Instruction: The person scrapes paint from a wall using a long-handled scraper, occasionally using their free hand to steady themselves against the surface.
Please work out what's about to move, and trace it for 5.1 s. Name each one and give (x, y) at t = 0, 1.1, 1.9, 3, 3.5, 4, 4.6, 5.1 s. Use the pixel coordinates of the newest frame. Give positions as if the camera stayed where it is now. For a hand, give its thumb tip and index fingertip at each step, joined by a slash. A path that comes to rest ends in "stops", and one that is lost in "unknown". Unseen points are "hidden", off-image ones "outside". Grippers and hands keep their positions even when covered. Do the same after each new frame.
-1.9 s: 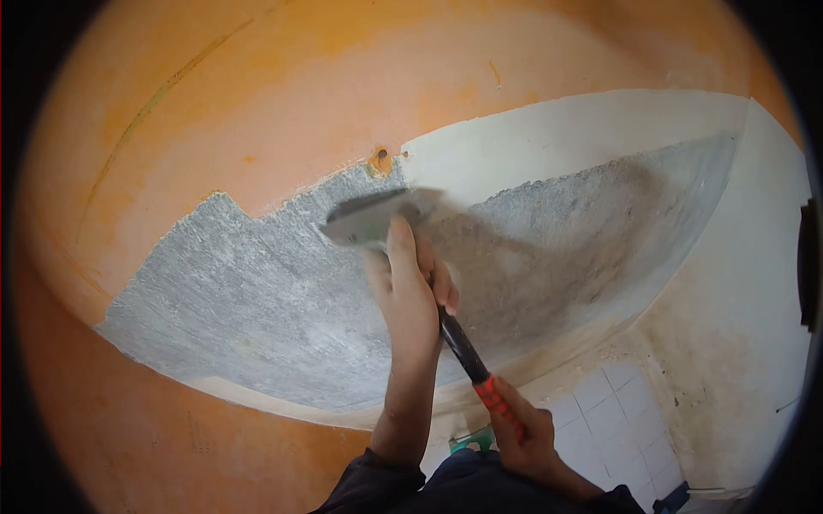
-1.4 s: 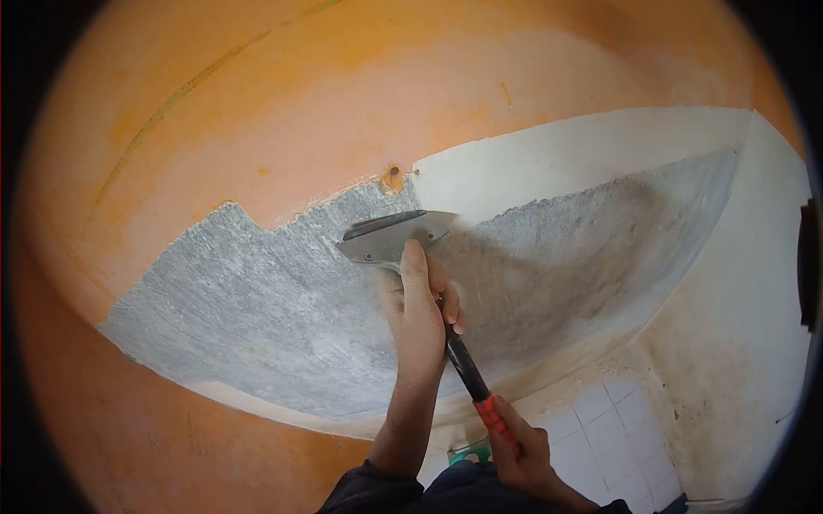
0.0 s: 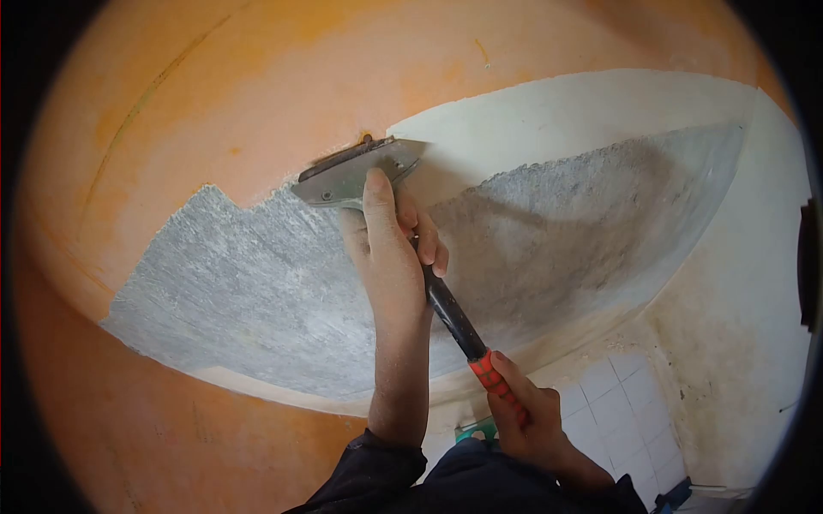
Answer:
long-handled metal scraper with red grip: (424, 275) (450, 319) (437, 305) (430, 284) (430, 279) (437, 300) (454, 324) (450, 315)
left hand: (377, 178)/(394, 203) (419, 243)/(430, 266) (406, 228)/(420, 252) (382, 186)/(395, 206) (383, 177)/(401, 205) (398, 211)/(412, 236) (418, 244)/(429, 264) (413, 231)/(425, 252)
right hand: (487, 403)/(494, 354) (484, 404)/(489, 371) (483, 409)/(490, 370) (483, 406)/(486, 359) (484, 397)/(489, 352) (482, 405)/(489, 365) (490, 416)/(497, 383) (488, 421)/(496, 384)

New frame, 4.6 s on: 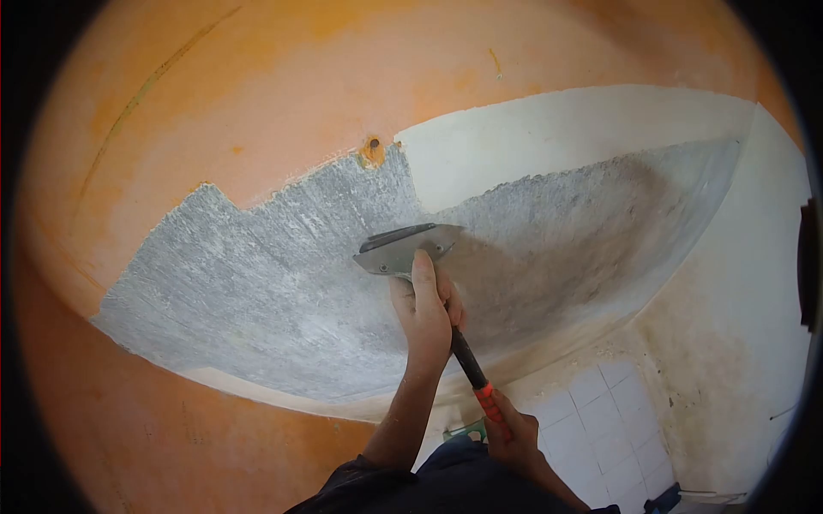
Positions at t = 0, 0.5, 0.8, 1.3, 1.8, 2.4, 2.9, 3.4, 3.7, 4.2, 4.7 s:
long-handled metal scraper with red grip: (453, 333) (450, 324) (445, 321) (444, 313) (445, 316) (446, 305) (446, 296) (462, 331) (460, 329) (460, 332) (451, 317)
left hand: (421, 252)/(431, 273) (417, 239)/(428, 261) (414, 237)/(424, 262) (407, 217)/(423, 239) (410, 217)/(420, 240) (401, 197)/(414, 219) (399, 177)/(409, 210) (430, 252)/(440, 264) (430, 251)/(443, 264) (427, 250)/(435, 264) (418, 223)/(428, 240)
right hand: (486, 423)/(493, 390) (484, 428)/(493, 392) (484, 430)/(493, 392) (486, 427)/(499, 387) (487, 428)/(498, 388) (492, 423)/(503, 380) (497, 421)/(509, 376) (489, 422)/(499, 388) stops

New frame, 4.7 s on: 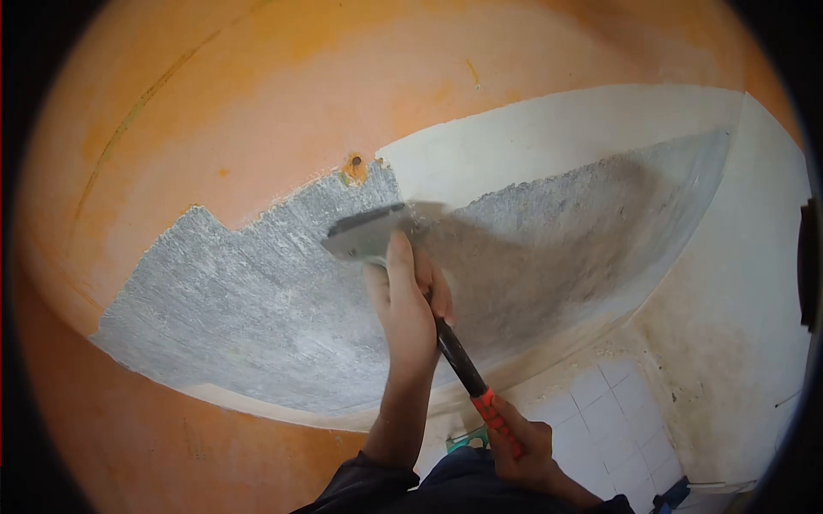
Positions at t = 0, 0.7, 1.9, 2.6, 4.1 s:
long-handled metal scraper with red grip: (440, 329) (436, 315) (439, 310) (449, 341) (444, 338)
left hand: (402, 238)/(413, 255) (392, 219)/(404, 247) (377, 210)/(392, 233) (409, 268)/(426, 289) (410, 259)/(421, 284)
right hand: (486, 438)/(495, 398) (487, 432)/(495, 387) (501, 423)/(510, 382) (484, 418)/(491, 386) (481, 427)/(489, 394)

